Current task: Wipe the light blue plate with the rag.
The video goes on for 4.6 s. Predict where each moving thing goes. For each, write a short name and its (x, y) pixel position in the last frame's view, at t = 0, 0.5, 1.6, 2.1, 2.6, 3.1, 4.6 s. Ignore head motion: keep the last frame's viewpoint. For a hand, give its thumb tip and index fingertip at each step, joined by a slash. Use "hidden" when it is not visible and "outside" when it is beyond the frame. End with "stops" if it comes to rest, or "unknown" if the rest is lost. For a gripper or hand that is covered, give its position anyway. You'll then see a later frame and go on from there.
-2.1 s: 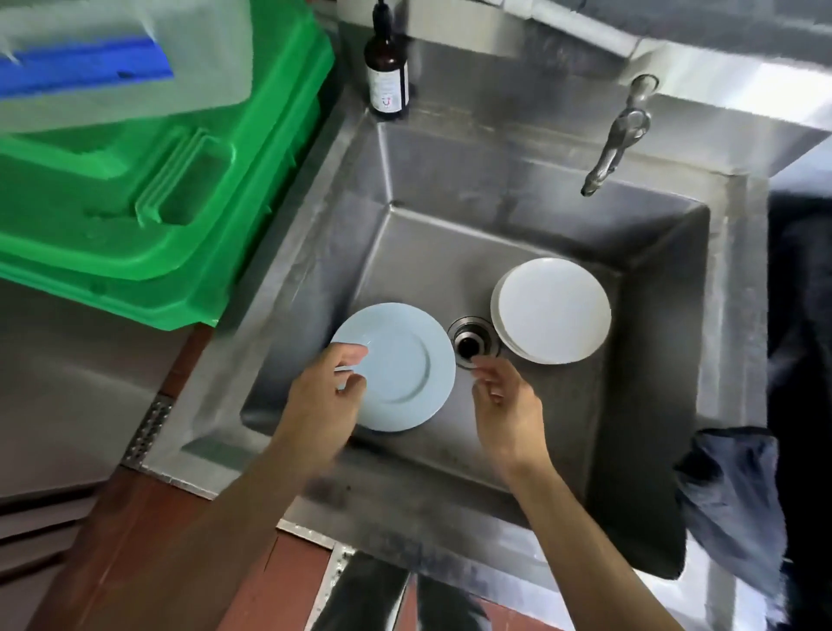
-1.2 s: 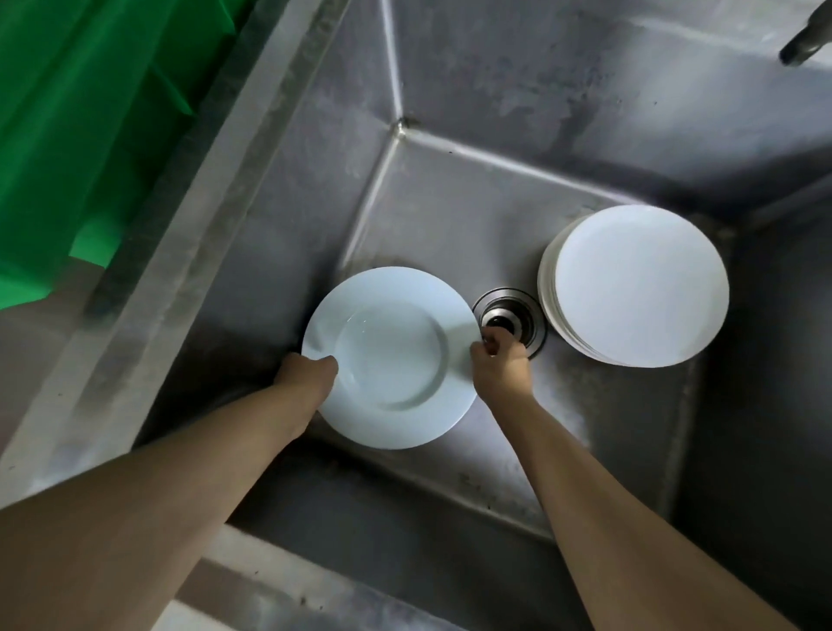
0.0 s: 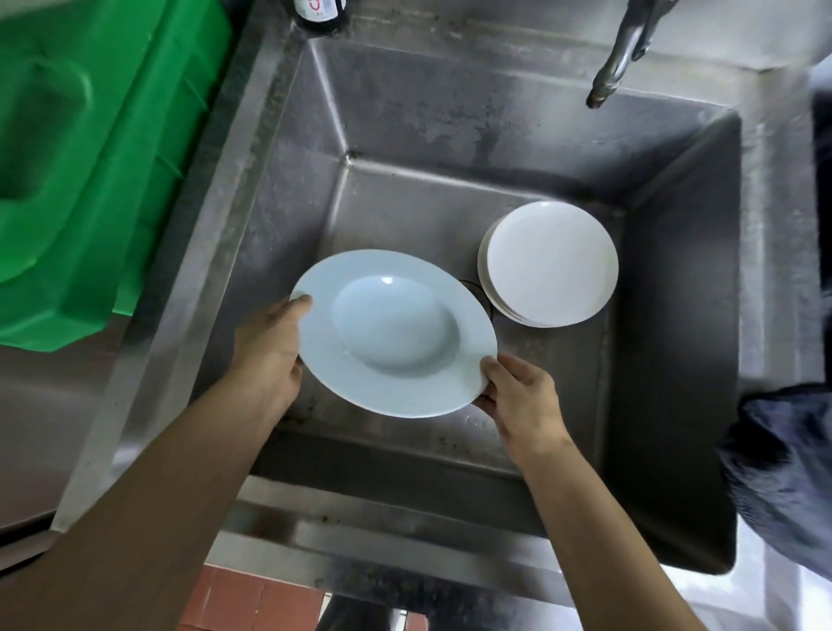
light blue wide-rimmed plate: (394, 333) (394, 327) (729, 409) hidden hidden hidden hidden
dark gray rag: (784, 471) (784, 471) (751, 422) (827, 370) outside (758, 90) (784, 133)
left hand: (307, 294)/(310, 295) (279, 274)/(336, 267) (463, 217)/(511, 252) (818, 153)/(743, 207) unknown
right hand: (486, 363)/(474, 359) (501, 382)/(488, 375) (745, 490)/(804, 421) outside outside unknown

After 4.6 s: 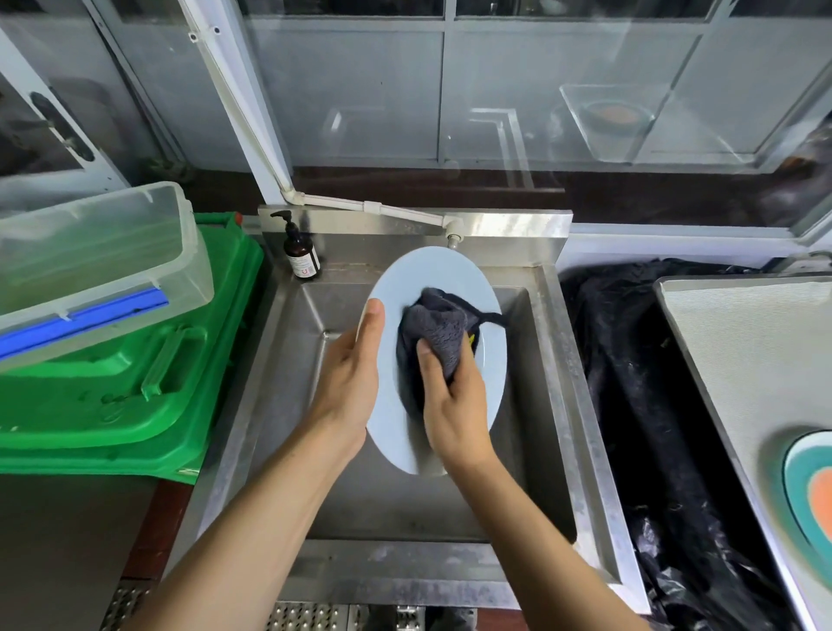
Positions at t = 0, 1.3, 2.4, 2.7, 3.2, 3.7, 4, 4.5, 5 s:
light blue wide-rimmed plate: (433, 360) (429, 363) (407, 337) (409, 351) (423, 357) (422, 371) (428, 360) (411, 348) (402, 356)
dark gray rag: (437, 341) (507, 333) (387, 403) (476, 379) (408, 317) (418, 327) (410, 337) (399, 400) (486, 365)
left hand: (376, 299)/(410, 311) (385, 299)/(409, 316) (334, 275)/(371, 292) (351, 284)/(388, 298) (362, 284)/(394, 297) (357, 297)/(393, 309) (360, 294)/(398, 309) (358, 285)/(393, 296) (343, 292)/(377, 304)
right hand: (417, 349)/(421, 321) (503, 319)/(508, 302) (391, 420)/(393, 378) (470, 371)/(478, 348) (402, 328)/(408, 293) (412, 331)/(415, 297) (404, 349)/(407, 314) (392, 413)/(396, 375) (488, 339)/(489, 321)

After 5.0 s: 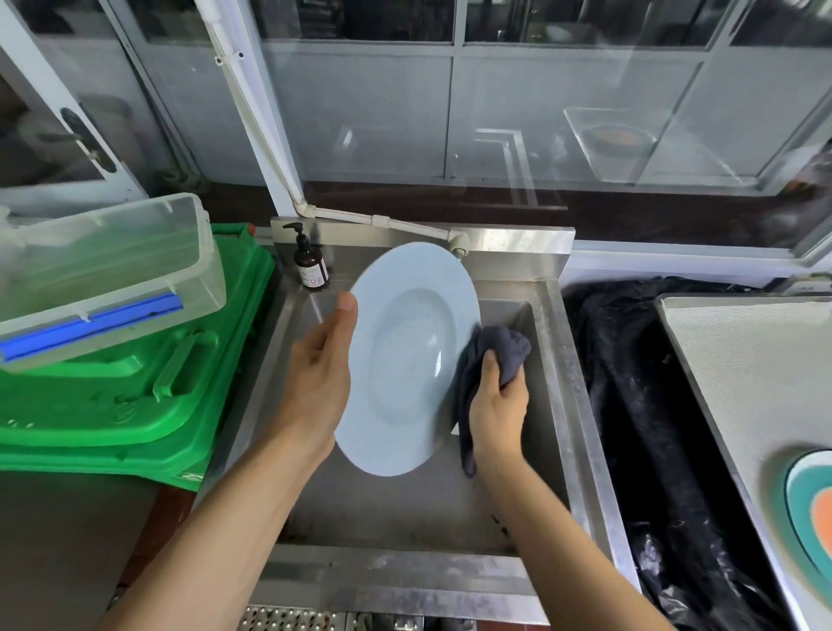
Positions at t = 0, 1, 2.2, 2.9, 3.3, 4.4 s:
light blue wide-rimmed plate: (407, 359) (421, 376) (404, 350) (429, 384) (435, 377) (425, 377)
dark gray rag: (487, 373) (442, 316) (402, 425) (519, 396) (541, 408) (476, 303)
left hand: (353, 297)/(385, 310) (375, 306)/(403, 321) (336, 274)/(358, 299) (355, 345)/(361, 349) (346, 355)/(365, 361) (379, 302)/(368, 368)
right hand: (490, 348)/(491, 331) (435, 319)/(435, 296) (376, 452)/(403, 389) (473, 392)/(483, 375) (504, 383)/(502, 368) (471, 320)/(468, 297)

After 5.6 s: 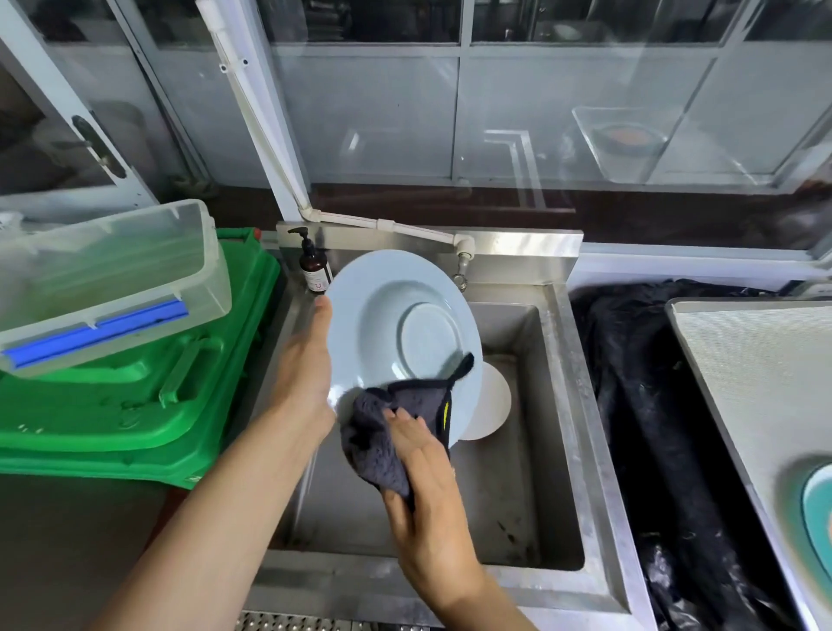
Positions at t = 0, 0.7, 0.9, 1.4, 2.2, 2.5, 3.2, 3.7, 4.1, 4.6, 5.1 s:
light blue wide-rimmed plate: (404, 355) (393, 375) (412, 395) (410, 370) (393, 386) (404, 399) (396, 362) (381, 344) (392, 366) (408, 380) (422, 393)
dark gray rag: (395, 432) (494, 343) (432, 293) (390, 397) (452, 337) (371, 324) (445, 381) (393, 436) (477, 332) (485, 325) (455, 318)
left hand: (321, 294)/(337, 312) (324, 301)/(356, 340) (348, 320)/(373, 345) (334, 303)/(359, 334) (318, 315)/(351, 357) (334, 323)/(357, 360) (294, 300)/(316, 319) (276, 297)/(310, 324) (298, 309)/(325, 316) (333, 311)/(361, 345) (350, 321)/(369, 339)
right hand: (388, 462)/(393, 411) (504, 326)/(496, 326) (431, 303)/(436, 297) (382, 431)/(374, 384) (458, 334)/(458, 343) (363, 348)/(364, 314) (432, 400)/(457, 355) (390, 464)/(385, 417) (474, 332)/(473, 317) (478, 310)/(475, 308) (463, 306)/(466, 318)

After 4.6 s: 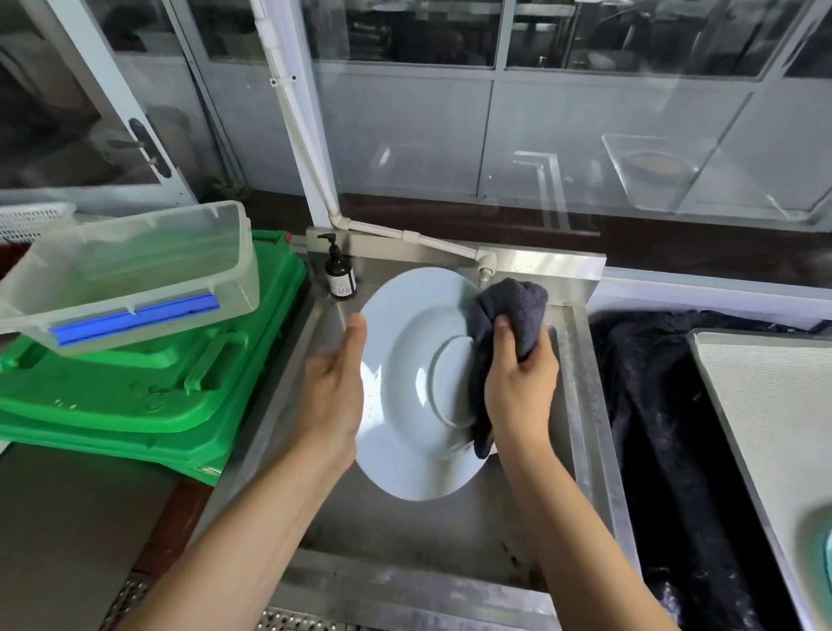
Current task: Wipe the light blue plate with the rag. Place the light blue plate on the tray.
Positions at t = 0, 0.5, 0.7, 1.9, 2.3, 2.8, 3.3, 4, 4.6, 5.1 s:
light blue wide-rimmed plate: (425, 383) (440, 395) (452, 394) (488, 424) (517, 459) (521, 438) (541, 403) (519, 424) (717, 505) outside
dark gray rag: (504, 336) (473, 327) (432, 362) (533, 449) (604, 494) (591, 500) (572, 503) stops
left hand: (360, 310)/(383, 346) (374, 322)/(391, 341) (373, 328)/(401, 346) (414, 349)/(426, 375) (445, 384)/(456, 423) (498, 404)/(470, 413) (509, 416)/(486, 446) (523, 520)/(532, 460) (608, 424)/(623, 427) (791, 509)/(807, 508)
right hand: (498, 321)/(494, 319) (484, 316)/(485, 328) (418, 381)/(420, 340) (543, 456)/(547, 444) (594, 526)/(592, 487) (585, 575)/(584, 535) (606, 431)/(588, 442) (600, 466)/(590, 466) (806, 553)/(803, 542) outside

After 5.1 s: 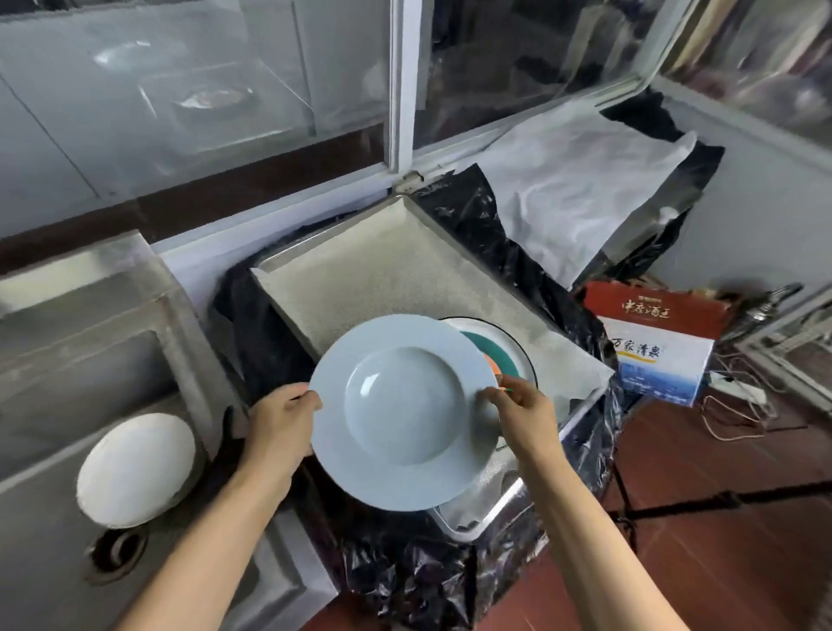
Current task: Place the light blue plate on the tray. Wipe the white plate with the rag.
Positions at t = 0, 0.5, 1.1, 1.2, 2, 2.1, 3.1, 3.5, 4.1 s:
light blue wide-rimmed plate: (404, 411) (473, 378) (477, 373) (476, 374) (466, 388) (466, 388) hidden hidden hidden
left hand: (311, 400)/(324, 388) (406, 380)/(407, 381) (416, 382)/(412, 392) (413, 386)/(414, 395) (256, 446)/(268, 414) (208, 473)/(221, 437) outside/(2, 553) (61, 524)/(60, 495) (73, 519)/(70, 494)
right hand: (488, 388)/(488, 380) (537, 365)/(533, 368) (533, 365)/(531, 368) (529, 364)/(528, 361) (338, 405)/(322, 385) (295, 422)/(278, 402) (120, 511)/(122, 488) (188, 454)/(197, 439) (193, 454)/(196, 441)

